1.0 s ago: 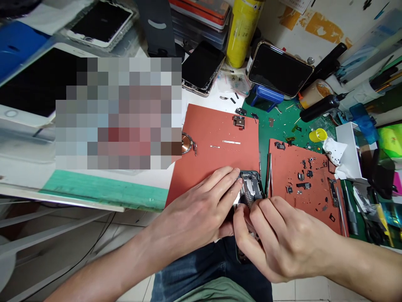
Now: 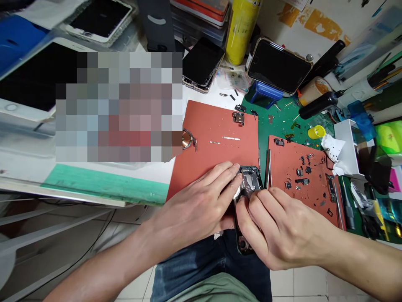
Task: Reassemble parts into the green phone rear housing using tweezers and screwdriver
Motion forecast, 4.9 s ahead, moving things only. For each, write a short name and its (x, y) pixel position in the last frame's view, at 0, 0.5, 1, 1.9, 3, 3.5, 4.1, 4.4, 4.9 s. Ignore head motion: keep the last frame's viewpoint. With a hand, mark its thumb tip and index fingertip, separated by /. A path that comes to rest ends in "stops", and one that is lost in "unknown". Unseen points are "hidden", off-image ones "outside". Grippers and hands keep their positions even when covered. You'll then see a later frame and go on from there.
craft knife with knurled grip: (249, 192) (249, 193) (248, 192) (248, 191) (262, 185) (261, 186) stops
left hand: (237, 210)/(240, 178) (238, 213)/(241, 178) (235, 208)/(242, 179) (237, 211)/(242, 180) (243, 207)/(248, 174) (244, 206)/(253, 175) (241, 206)/(252, 179) stops
right hand: (242, 224)/(238, 204) (245, 225)/(237, 205) (245, 228)/(237, 210) (244, 223)/(244, 215) (272, 220)/(260, 206) (267, 223)/(257, 209) (259, 228)/(249, 210) (257, 221)/(251, 206) (256, 221)/(249, 205)

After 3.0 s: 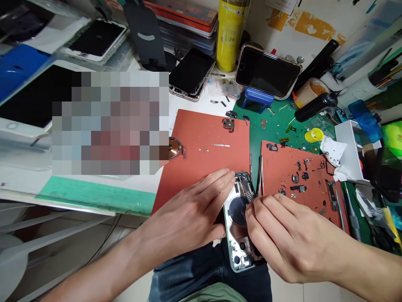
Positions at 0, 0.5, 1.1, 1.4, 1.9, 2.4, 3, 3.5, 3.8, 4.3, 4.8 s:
craft knife with knurled grip: (249, 195) (248, 195) (247, 195) (247, 198) (244, 197) (241, 197) (244, 199) (245, 196) stops
left hand: (232, 217)/(237, 183) (232, 217)/(241, 184) (230, 217)/(240, 188) (225, 214)/(240, 188) (225, 215)/(239, 187) (227, 215)/(239, 187) (226, 215)/(241, 187) stops
right hand: (256, 235)/(246, 218) (251, 238)/(243, 221) (245, 242)/(236, 221) (243, 234)/(239, 218) (241, 235)/(236, 216) (240, 233)/(239, 215) (249, 242)/(244, 223) (248, 247)/(247, 229) (250, 239)/(249, 229) (245, 239)/(247, 228) (244, 236)/(244, 224)

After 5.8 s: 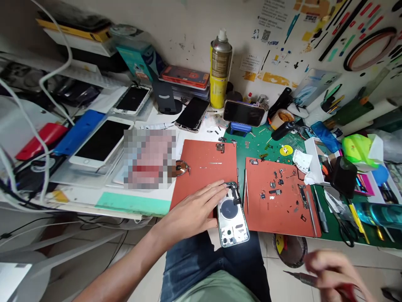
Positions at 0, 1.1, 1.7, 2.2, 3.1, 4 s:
green phone rear housing: (231, 215) (241, 231) (223, 210) (214, 211) (220, 207) (218, 207)
craft knife with knurled grip: (309, 279) (297, 244) (326, 206) (331, 217) stops
left hand: (224, 221)/(230, 191) (239, 218)/(230, 200) (220, 220)/(205, 196) (211, 236)/(193, 211) (211, 234)/(206, 229) (191, 237)/(196, 234)
right hand: (316, 283)/(308, 282) (291, 235)/(279, 234) (330, 210)/(323, 203) (237, 244)/(223, 242) (231, 221)/(230, 223) (230, 239)/(231, 242)

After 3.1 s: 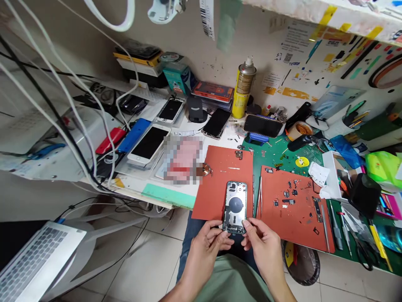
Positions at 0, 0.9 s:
left hand: (227, 230)/(221, 226) (211, 229)/(215, 227)
right hand: (245, 221)/(243, 223) (244, 236)/(244, 240)

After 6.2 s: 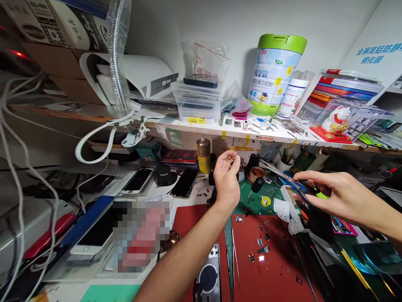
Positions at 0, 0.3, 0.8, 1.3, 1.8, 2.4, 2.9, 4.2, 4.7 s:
black-handled scissors: (293, 182) (275, 182) (274, 218) (276, 220) (275, 221) (278, 232) (268, 233) (269, 235) outside
small yellow tape strip: (231, 157) (235, 166) (243, 200) (245, 201) (242, 206) (237, 220) (236, 216) (237, 215) (235, 249)
left hand: (242, 156)/(231, 153) (235, 162)/(232, 164) (246, 201)/(243, 199) (247, 203)/(245, 202) (233, 201)/(235, 200) (234, 226)/(226, 213) (231, 223)/(222, 209) (236, 219)/(223, 204) unknown
right hand: (299, 192)/(291, 181) (281, 193)/(273, 181) (277, 223)/(265, 213) (279, 226)/(267, 218) (289, 230)/(275, 219) (298, 244)/(281, 229) (286, 245)/(275, 229) (285, 246)/(271, 229) outside

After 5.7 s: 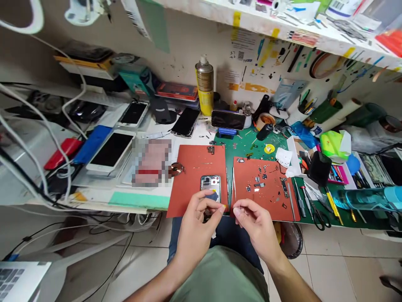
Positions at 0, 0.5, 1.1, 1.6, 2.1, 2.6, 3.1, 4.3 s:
copper wireless charging coil: (176, 169) (176, 169) (176, 169) (174, 171) (170, 179) (185, 216) (207, 217) (209, 216)
small yellow tape strip: (225, 209) (216, 204) hidden hidden hidden hidden hidden hidden
left hand: (223, 206)/(212, 195) (211, 206)/(203, 194) (173, 216)/(165, 204) (174, 214)/(169, 204) (164, 213)/(152, 202) (171, 209)/(182, 184) (202, 212)/(198, 192) (203, 208)/(199, 190)
right hand: (233, 208)/(230, 211) (213, 203)/(216, 209) (176, 167)/(179, 161) (178, 173)/(170, 148) (165, 181)/(179, 144) (178, 219)/(199, 161) (205, 213)/(219, 177) (232, 199)/(237, 186)

